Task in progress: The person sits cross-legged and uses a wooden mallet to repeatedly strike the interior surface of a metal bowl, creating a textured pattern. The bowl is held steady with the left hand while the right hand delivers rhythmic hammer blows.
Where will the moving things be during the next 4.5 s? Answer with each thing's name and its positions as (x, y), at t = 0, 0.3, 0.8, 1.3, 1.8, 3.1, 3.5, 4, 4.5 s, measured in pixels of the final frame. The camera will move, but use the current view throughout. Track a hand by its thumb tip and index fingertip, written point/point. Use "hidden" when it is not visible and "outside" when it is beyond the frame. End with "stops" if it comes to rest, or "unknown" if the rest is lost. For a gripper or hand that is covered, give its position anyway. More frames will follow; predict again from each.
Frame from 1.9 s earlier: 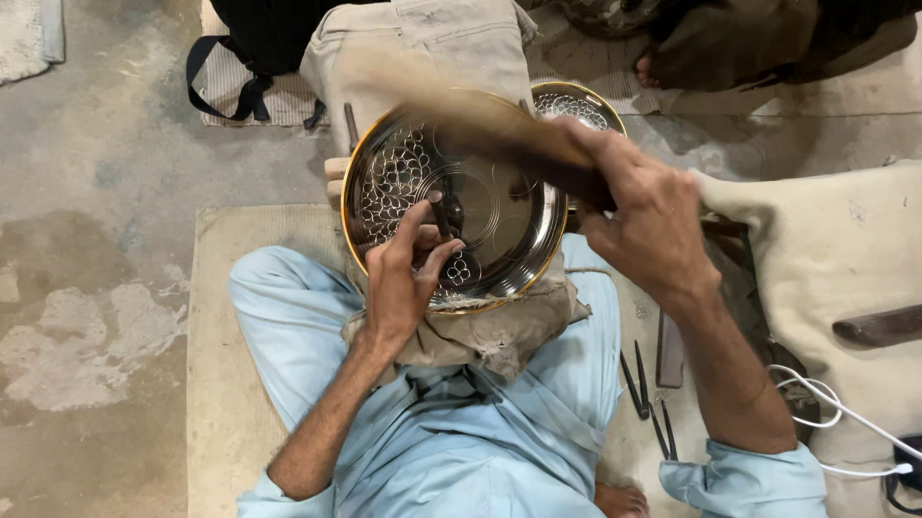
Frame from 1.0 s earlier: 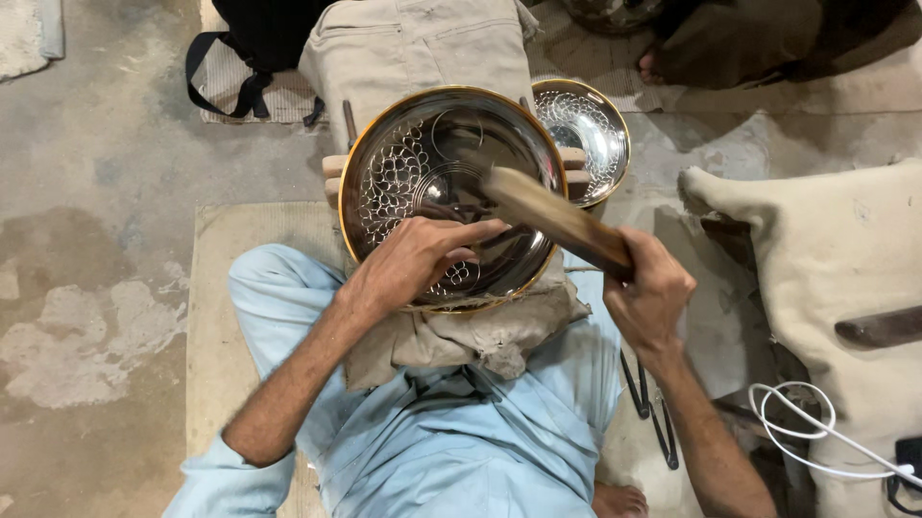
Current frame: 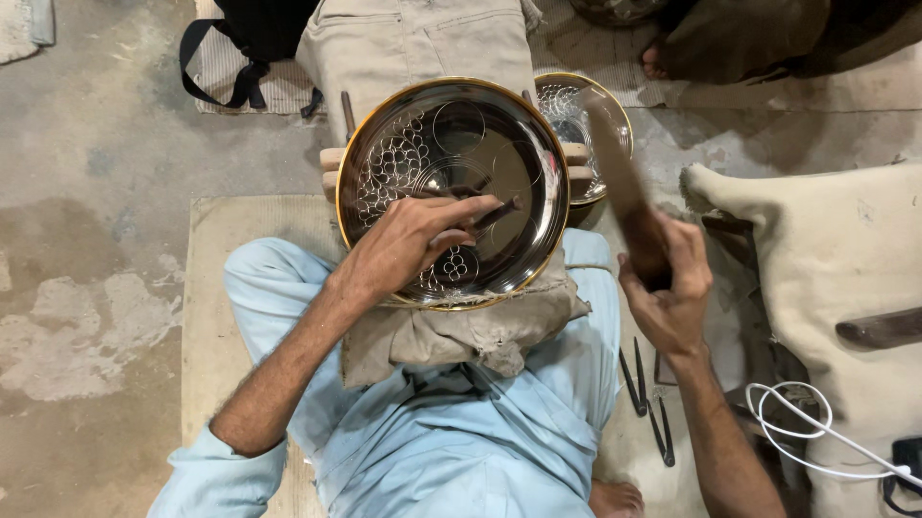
wooden mallet stick: (624, 190) (650, 182) (658, 182) (646, 190) (532, 148) (508, 166) (561, 165) (624, 242) (613, 223)
small dark metal punch: (493, 216) (496, 218) (498, 223) (484, 221) (455, 211) (449, 211) (472, 217) (498, 244) (468, 205)
left hand: (472, 241)/(497, 194) (473, 241)/(499, 196) (472, 243)/(499, 198) (466, 245)/(483, 198) (453, 239)/(447, 192) (449, 237)/(438, 193) (458, 244)/(466, 195) (455, 260)/(503, 219) (458, 236)/(470, 186)
right hand: (624, 259)/(651, 212) (619, 245)/(645, 197) (612, 245)/(628, 202) (620, 226)/(636, 181) (612, 198)/(595, 138) (600, 188)/(560, 139) (615, 230)/(603, 182) (611, 270)/(620, 244) (610, 276)/(629, 243)

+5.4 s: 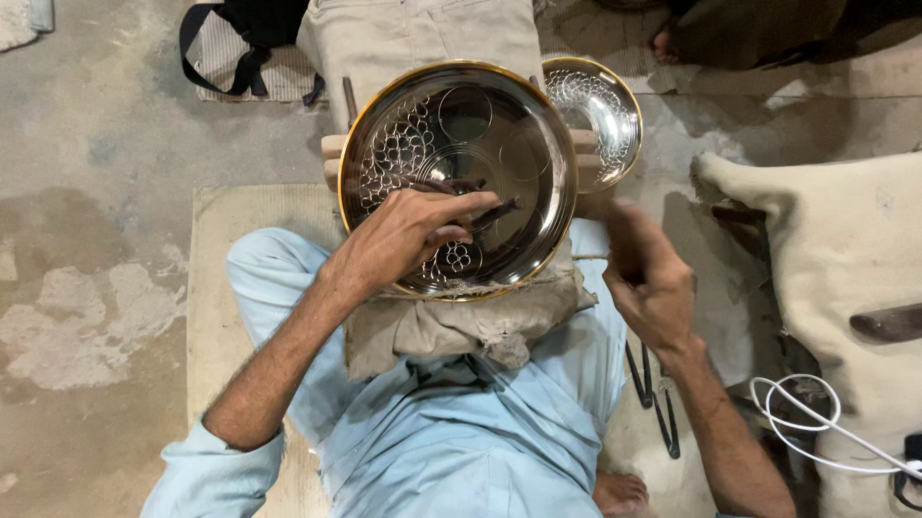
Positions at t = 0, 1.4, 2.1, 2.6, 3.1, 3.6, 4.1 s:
wooden mallet stick: (619, 223) (539, 166) (486, 88) (447, 113) (469, 131) (538, 167) (587, 218)
small dark metal punch: (491, 216) (466, 199) (421, 211) (410, 214) (421, 210) (459, 206) (482, 228)
left hand: (469, 243)/(497, 192) (453, 231)/(457, 183) (437, 230)/(411, 186) (436, 230)/(408, 200) (442, 231)/(416, 190) (449, 238)/(450, 192) (453, 254)/(493, 212)
right hand: (610, 257)/(626, 210) (614, 197)/(589, 141) (598, 172)/(554, 93) (553, 156)/(515, 88) (568, 154)/(527, 98) (615, 203)/(601, 151) (617, 253)/(628, 228)

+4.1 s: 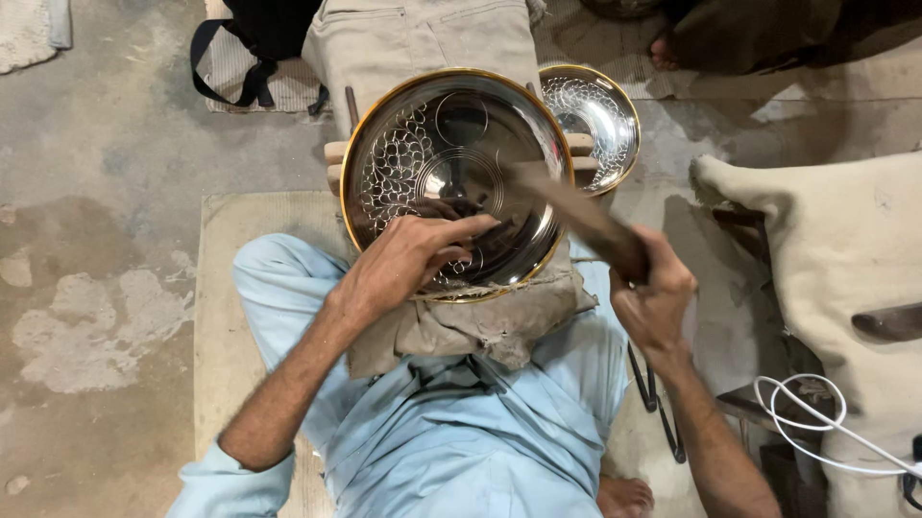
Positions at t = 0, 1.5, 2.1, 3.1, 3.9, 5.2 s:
wooden mallet stick: (588, 223) (572, 179) (582, 130) (648, 255) (564, 179) (604, 184)
small dark metal punch: (483, 233) (465, 212) (446, 212) (494, 253) (427, 219) (465, 224)
left hand: (455, 259)/(494, 217) (451, 242)/(461, 192) (444, 243)/(439, 196) (464, 259)/(509, 237) (446, 246)/(425, 201) (454, 253)/(464, 205)
right hand: (618, 257)/(629, 233) (635, 223)/(629, 166) (624, 207)/(622, 143) (597, 284)/(618, 275) (612, 234)/(620, 179) (615, 232)/(601, 183)

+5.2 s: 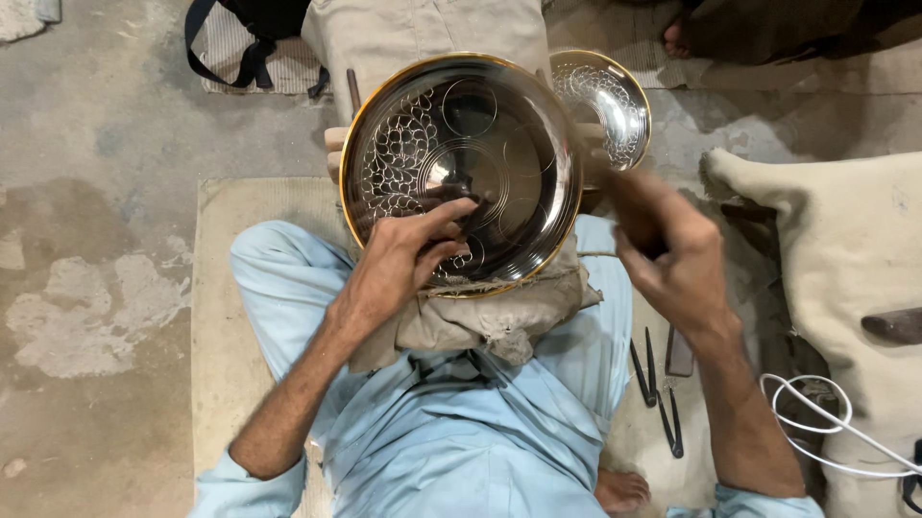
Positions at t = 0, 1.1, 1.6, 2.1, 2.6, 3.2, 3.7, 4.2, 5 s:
wooden mallet stick: (612, 180) (615, 203) (535, 186) (545, 157) (548, 128) (570, 160) (578, 267) (575, 261) (537, 156)
small dark metal punch: (468, 219) (436, 211) (438, 218) (430, 210) (427, 210) (473, 228) (496, 251) (488, 241) (427, 218)
left hand: (456, 248)/(468, 200) (443, 245)/(429, 189) (438, 243)/(430, 196) (436, 242)/(422, 196) (436, 242)/(416, 195) (468, 253)/(488, 205) (472, 269)/(513, 237) (448, 257)/(500, 220) (448, 245)/(423, 210)
right hand: (623, 229)/(610, 179) (623, 263)/(648, 211) (611, 201)/(593, 154) (600, 192)/(561, 136) (584, 176)/(560, 139) (622, 234)/(628, 170) (610, 297)/(620, 276) (607, 300)/(612, 276) (592, 154)/(542, 106)

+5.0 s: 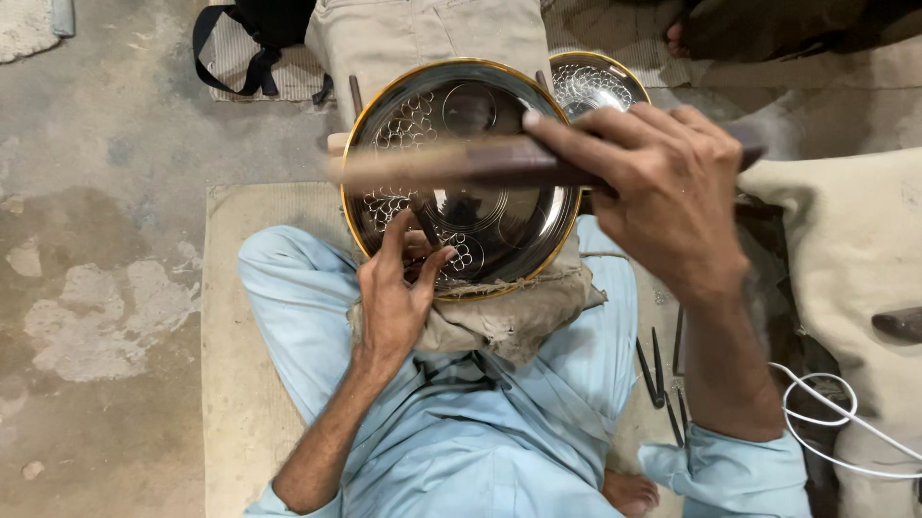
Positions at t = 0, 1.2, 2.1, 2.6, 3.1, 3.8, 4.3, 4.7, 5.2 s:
wooden mallet stick: (533, 161) (591, 134) (586, 249) (531, 162) (521, 160) (533, 169) (638, 254) (585, 285) (588, 258)
small dark metal punch: (426, 224) (462, 230) (467, 237) (420, 232) (408, 238) (444, 228) (497, 255) (497, 265) (495, 248)
left hand: (448, 251)/(422, 216) (457, 261)/(464, 210) (445, 263)/(478, 211) (437, 259)/(412, 215) (428, 261)/(405, 224) (456, 256)/(444, 209) (469, 275)/(513, 236) (469, 270)/(516, 248) (463, 269)/(497, 225)
right hand: (589, 158)/(536, 112) (613, 226)/(613, 167) (620, 296)/(625, 251) (590, 197)/(589, 142) (566, 182)/(518, 139) (611, 219)/(609, 161) (625, 289)/(636, 252) (614, 311)/(625, 291) (626, 298)/(632, 269)

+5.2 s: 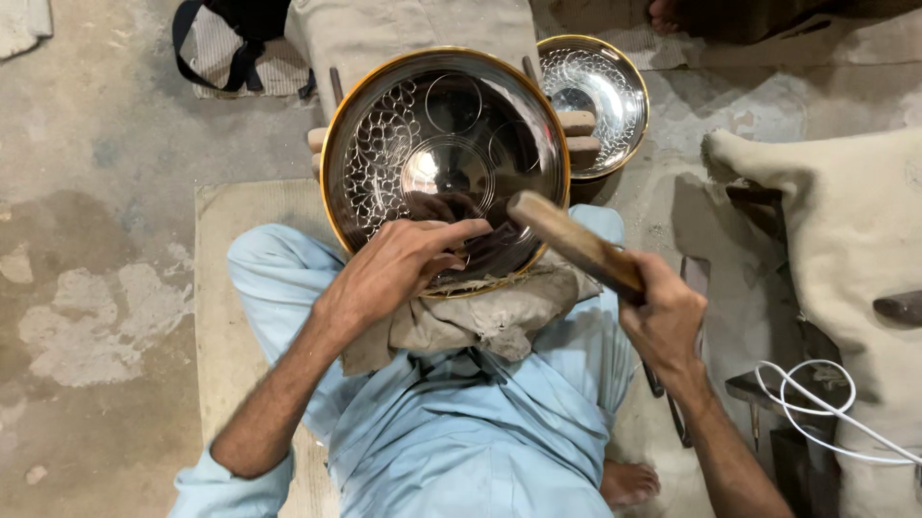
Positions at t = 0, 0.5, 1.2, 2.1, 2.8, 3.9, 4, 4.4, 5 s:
wooden mallet stick: (583, 249) (585, 177) (498, 113) (532, 111) (598, 196) (681, 252) (597, 261) (675, 237) (621, 204)
small dark metal punch: (486, 242) (423, 219) (417, 224) (439, 221) (462, 237) (493, 255) (493, 256) (495, 246) (465, 233)
left hand: (454, 264)/(487, 218) (441, 251)/(421, 201) (439, 252)/(407, 211) (445, 258)/(431, 210) (460, 265)/(475, 215) (469, 273)/(512, 234) (464, 272)/(513, 235) (463, 267)/(503, 224) (459, 258)/(469, 208)
right hand: (623, 289)/(628, 260) (619, 238)/(628, 184) (581, 177)/(544, 129) (602, 198)/(580, 130) (617, 260)/(633, 201) (631, 291)/(670, 255) (626, 286)/(643, 254) (628, 271)/(652, 240) (620, 249)/(612, 191)

